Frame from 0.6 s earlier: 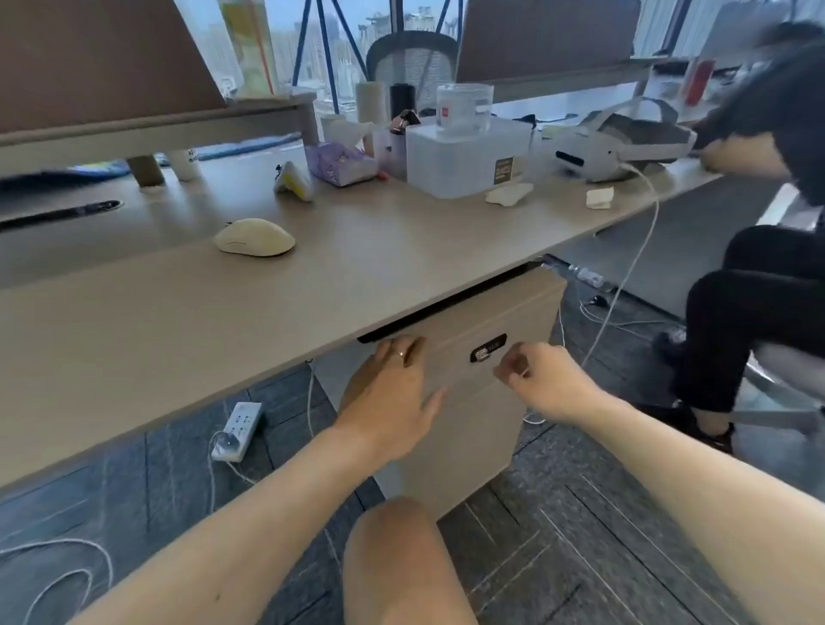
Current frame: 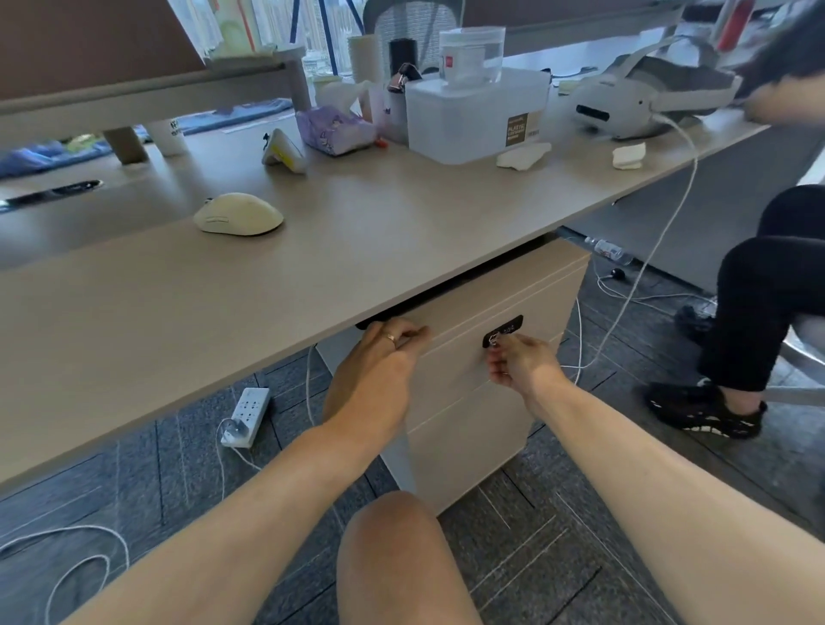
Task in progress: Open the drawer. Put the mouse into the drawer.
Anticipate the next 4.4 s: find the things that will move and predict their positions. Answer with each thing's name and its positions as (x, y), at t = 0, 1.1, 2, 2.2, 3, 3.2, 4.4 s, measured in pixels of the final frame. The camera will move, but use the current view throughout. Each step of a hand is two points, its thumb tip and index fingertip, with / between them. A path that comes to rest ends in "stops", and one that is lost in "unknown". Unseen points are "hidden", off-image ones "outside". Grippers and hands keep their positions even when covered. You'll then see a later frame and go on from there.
beige drawer with black lock: (496, 341) (564, 411) (565, 417) stops
cream computer mouse: (239, 214) (239, 214) (239, 214) (239, 214) (225, 213) (220, 214) (581, 298)
left hand: (388, 369)/(431, 317) (479, 403)/(432, 324) (473, 266)/(430, 190) (323, 261)/(278, 217) (255, 285)/(229, 247) (257, 286)/(229, 248) (503, 393)/(494, 315)
right hand: (498, 340)/(492, 346) (664, 476)/(645, 488) (611, 303)/(635, 264) (405, 263)/(431, 212) (220, 232)/(207, 192) (220, 230)/(199, 183) (571, 327)/(573, 255)

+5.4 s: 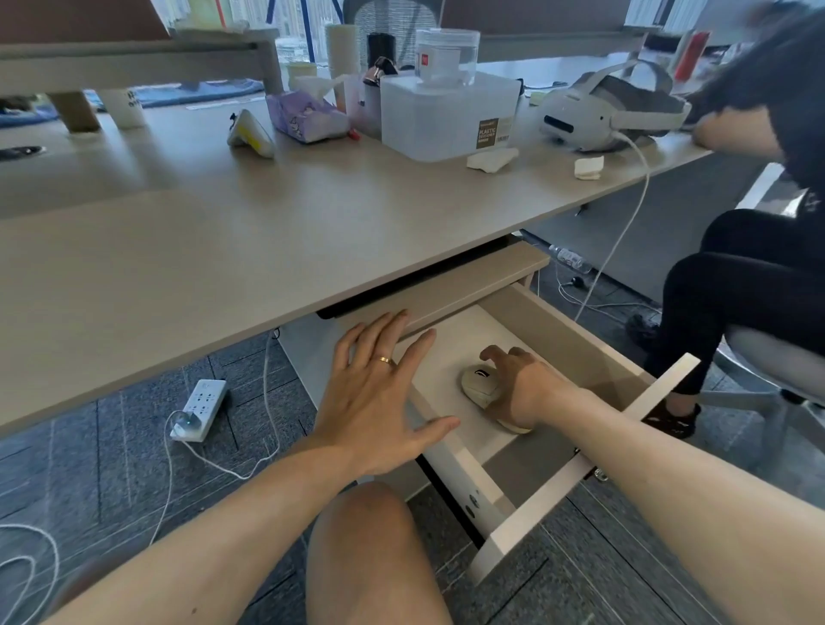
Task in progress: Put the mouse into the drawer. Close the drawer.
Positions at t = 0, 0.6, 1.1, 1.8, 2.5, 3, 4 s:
beige drawer with black lock: (531, 419) (531, 419) (524, 405) (502, 380) (469, 349) (455, 345) (453, 342)
left hand: (456, 415)/(429, 329) (462, 419)/(424, 305) (468, 430)/(419, 305) (477, 426)/(415, 301) (393, 363)/(414, 311) (368, 375)/(408, 320) (428, 393)/(411, 305)
right hand: (485, 408)/(482, 352) (562, 374)/(581, 313) (605, 401)/(674, 373) (540, 364)/(574, 348) (473, 322)/(508, 309) (461, 316)/(492, 298) (464, 364)/(504, 295)

